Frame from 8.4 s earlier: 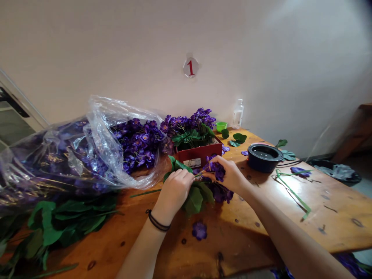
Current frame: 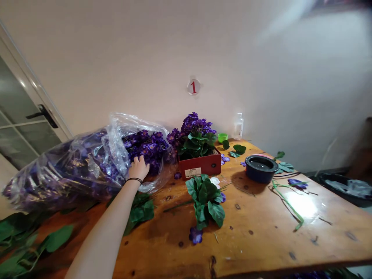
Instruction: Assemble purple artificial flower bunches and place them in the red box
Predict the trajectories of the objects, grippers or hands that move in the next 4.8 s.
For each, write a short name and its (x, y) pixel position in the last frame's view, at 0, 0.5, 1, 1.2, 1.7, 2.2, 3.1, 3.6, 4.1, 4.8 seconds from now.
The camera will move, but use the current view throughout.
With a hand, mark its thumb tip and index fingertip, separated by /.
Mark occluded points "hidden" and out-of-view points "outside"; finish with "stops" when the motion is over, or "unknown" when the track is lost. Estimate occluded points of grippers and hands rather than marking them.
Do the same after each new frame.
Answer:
green leafy stem: (204, 199) (204, 199) (204, 199) (204, 199) (205, 197) (202, 196) (200, 197) (198, 196) stops
purple flower sprig: hidden (162, 152) (288, 232) (291, 233) (297, 157) (260, 152) (261, 149) (273, 129) (250, 170) (251, 170)
left hand: (148, 163)/(143, 157) (155, 152)/(155, 154) (266, 252)/(259, 256) (264, 249)/(258, 258) (217, 196)/(216, 181) (213, 200)/(212, 199) (211, 194)/(210, 196) (209, 190)/(209, 191) (211, 190)/(212, 188) (211, 189)/(211, 188)

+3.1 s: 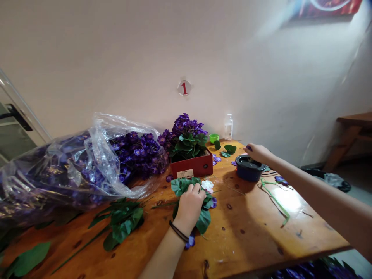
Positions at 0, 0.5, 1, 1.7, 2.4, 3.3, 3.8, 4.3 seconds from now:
green leafy stem: (192, 200) (190, 199) (188, 197) (189, 198) (189, 198) (187, 197) (187, 197) (184, 198)
purple flower sprig: (250, 149) (260, 130) (240, 169) (240, 169) (239, 170) (237, 171) (236, 171) (230, 175)
left hand: (203, 196)/(202, 198) (202, 192)/(201, 193) (203, 192)/(204, 190) (203, 192)/(203, 190) (202, 191)/(203, 190) (201, 192)/(204, 189) (201, 193)/(204, 189) (200, 194)/(201, 192)
right hand: (244, 147)/(247, 150) (254, 127)/(257, 131) (233, 160)/(232, 167) (234, 163)/(236, 171) (234, 163)/(236, 170) (232, 164)/(233, 172) (230, 166)/(231, 172) (220, 183)/(224, 176)

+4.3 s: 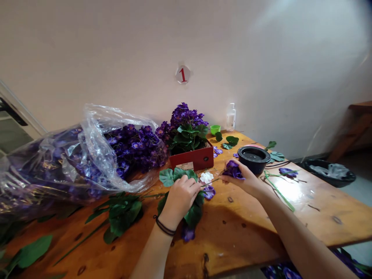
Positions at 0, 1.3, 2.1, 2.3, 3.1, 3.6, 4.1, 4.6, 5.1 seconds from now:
green leafy stem: (182, 194) (175, 196) stops
purple flower sprig: (233, 170) (221, 184) stops
purple flower sprig: hidden hidden hidden hidden (238, 172) (218, 174) (230, 181) (235, 176) (254, 143)
left hand: (200, 188)/(201, 186) (142, 199)/(141, 186) (149, 166)/(151, 159) unknown
right hand: (221, 177)/(226, 170) (222, 171)/(222, 158) (223, 167)/(221, 166) (223, 166)/(221, 167) (230, 164)/(220, 167) (224, 216)/(206, 205) (226, 190)/(217, 175) (227, 170)/(228, 168) (247, 141)/(249, 144)

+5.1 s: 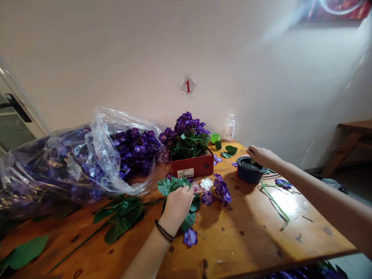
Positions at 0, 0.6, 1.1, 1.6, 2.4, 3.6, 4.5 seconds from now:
purple flower sprig: (252, 153) (249, 155) (260, 134) (254, 151) (250, 154) (218, 174) (218, 175)
right hand: (246, 151)/(248, 153) (244, 153)/(246, 156) (253, 132)/(256, 135) (249, 146)/(252, 149) (251, 143)/(249, 151) (212, 168)/(212, 177) (212, 169)/(212, 177)

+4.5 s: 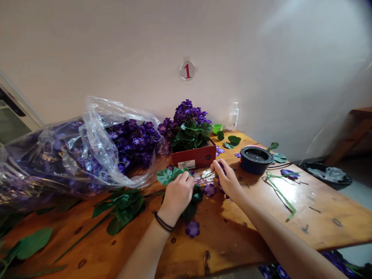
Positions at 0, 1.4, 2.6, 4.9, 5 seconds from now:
purple flower sprig: (220, 168) (217, 174) (213, 176) stops
purple flower sprig: hidden hidden (144, 158) (240, 177) (236, 174)
left hand: (193, 183)/(193, 184) (193, 185)/(195, 188) (149, 163)/(149, 160) (223, 186)/(218, 203) (221, 185)/(215, 202)
right hand: (215, 162)/(214, 170) (213, 180)/(211, 171) (225, 158)/(225, 157) unknown

